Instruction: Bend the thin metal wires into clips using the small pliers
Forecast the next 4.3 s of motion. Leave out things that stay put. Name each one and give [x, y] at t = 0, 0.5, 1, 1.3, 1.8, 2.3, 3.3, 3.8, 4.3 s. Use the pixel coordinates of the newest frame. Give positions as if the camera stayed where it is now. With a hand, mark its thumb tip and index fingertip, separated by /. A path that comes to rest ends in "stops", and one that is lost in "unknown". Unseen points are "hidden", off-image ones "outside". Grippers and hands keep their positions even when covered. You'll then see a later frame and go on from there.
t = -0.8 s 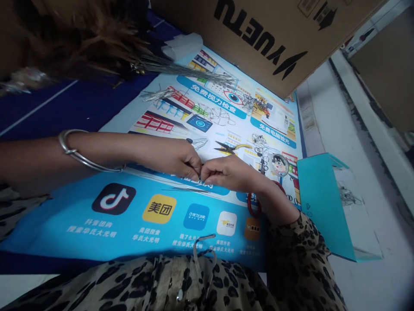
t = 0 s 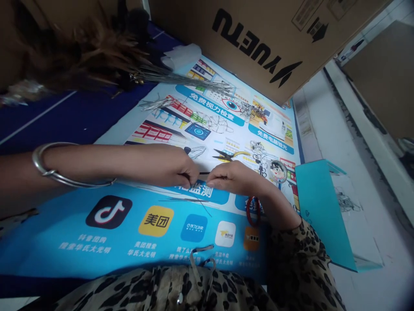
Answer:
small bunch of short wires: [201, 182] [204, 175] [205, 171] [206, 163] [207, 156] [207, 154] hidden hidden hidden
left hand: [187, 182]/[186, 190] [190, 173]/[192, 182] [193, 172]/[198, 179] [192, 160]/[196, 167] [209, 156]/[202, 155] [209, 152]/[200, 154] unknown
right hand: [209, 184]/[209, 188] [210, 181]/[211, 185] [214, 176]/[213, 181] [211, 168]/[208, 172] [208, 153]/[211, 155] [209, 149]/[211, 152] [204, 188]/[207, 188] [206, 186]/[212, 186] [207, 188]/[208, 190]

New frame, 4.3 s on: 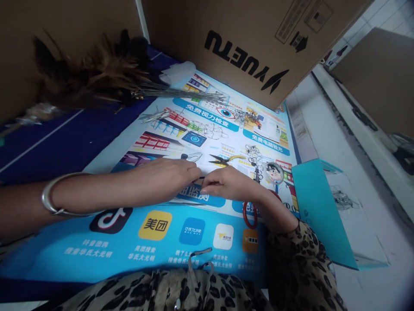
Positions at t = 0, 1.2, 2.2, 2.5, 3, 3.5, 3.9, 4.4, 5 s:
small bunch of short wires: [200, 185] [201, 177] [201, 170] [202, 170] [199, 165] [199, 162] [200, 160] [193, 164] [192, 162]
left hand: [185, 180]/[191, 184] [186, 175]/[190, 181] [201, 173]/[195, 172] [200, 174]/[195, 173] [200, 167]/[193, 165] [202, 163]/[194, 164] [204, 163]/[195, 163] [191, 167]/[188, 165] [188, 168]/[187, 169]
right hand: [203, 191]/[204, 193] [205, 179]/[205, 184] [204, 170]/[204, 168] [203, 172]/[203, 171] [200, 164]/[202, 163] [200, 160]/[202, 160] [200, 158]/[203, 158] [193, 174]/[196, 175] [192, 203]/[195, 204]

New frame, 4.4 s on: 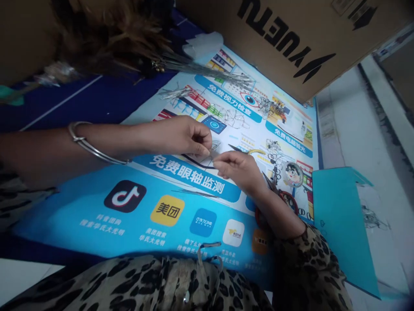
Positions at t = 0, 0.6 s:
right hand: [212, 164]/[214, 166] [206, 195]/[208, 195]

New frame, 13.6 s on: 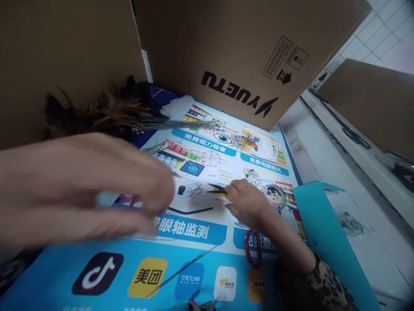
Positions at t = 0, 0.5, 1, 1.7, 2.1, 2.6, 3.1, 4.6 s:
short thin metal wire: hidden hidden hidden hidden [201, 189] [199, 175] [200, 172] [199, 177]
right hand: [228, 205]/[227, 193] [232, 198]/[229, 183] [229, 193]/[228, 185] [229, 194]/[228, 185] [228, 194]/[228, 186] [226, 190]/[226, 186] [219, 193]/[218, 190] [218, 193]/[219, 189]

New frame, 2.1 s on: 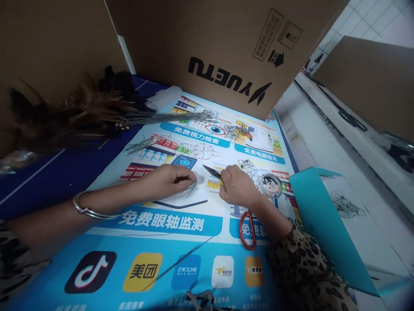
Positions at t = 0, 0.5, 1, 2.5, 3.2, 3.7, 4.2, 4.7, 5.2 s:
yellow-handled small pliers: [220, 177] [221, 178] [215, 181] [214, 182] [210, 182] stops
short thin metal wire: [193, 182] [190, 168] [190, 164] [190, 170] [184, 178] [184, 179] [184, 178] [184, 178] [189, 175]
left hand: [191, 182]/[196, 183] [193, 168]/[189, 173] [189, 164]/[187, 171] [187, 161]/[186, 168] [190, 166]/[185, 174] stops
right hand: [223, 186]/[222, 178] [220, 182]/[220, 178] [212, 185]/[211, 182] [212, 186]/[213, 181] [214, 183]/[212, 177] [215, 184]/[210, 180] [215, 183]/[209, 179] [215, 182]/[211, 179] [212, 185]/[212, 180]

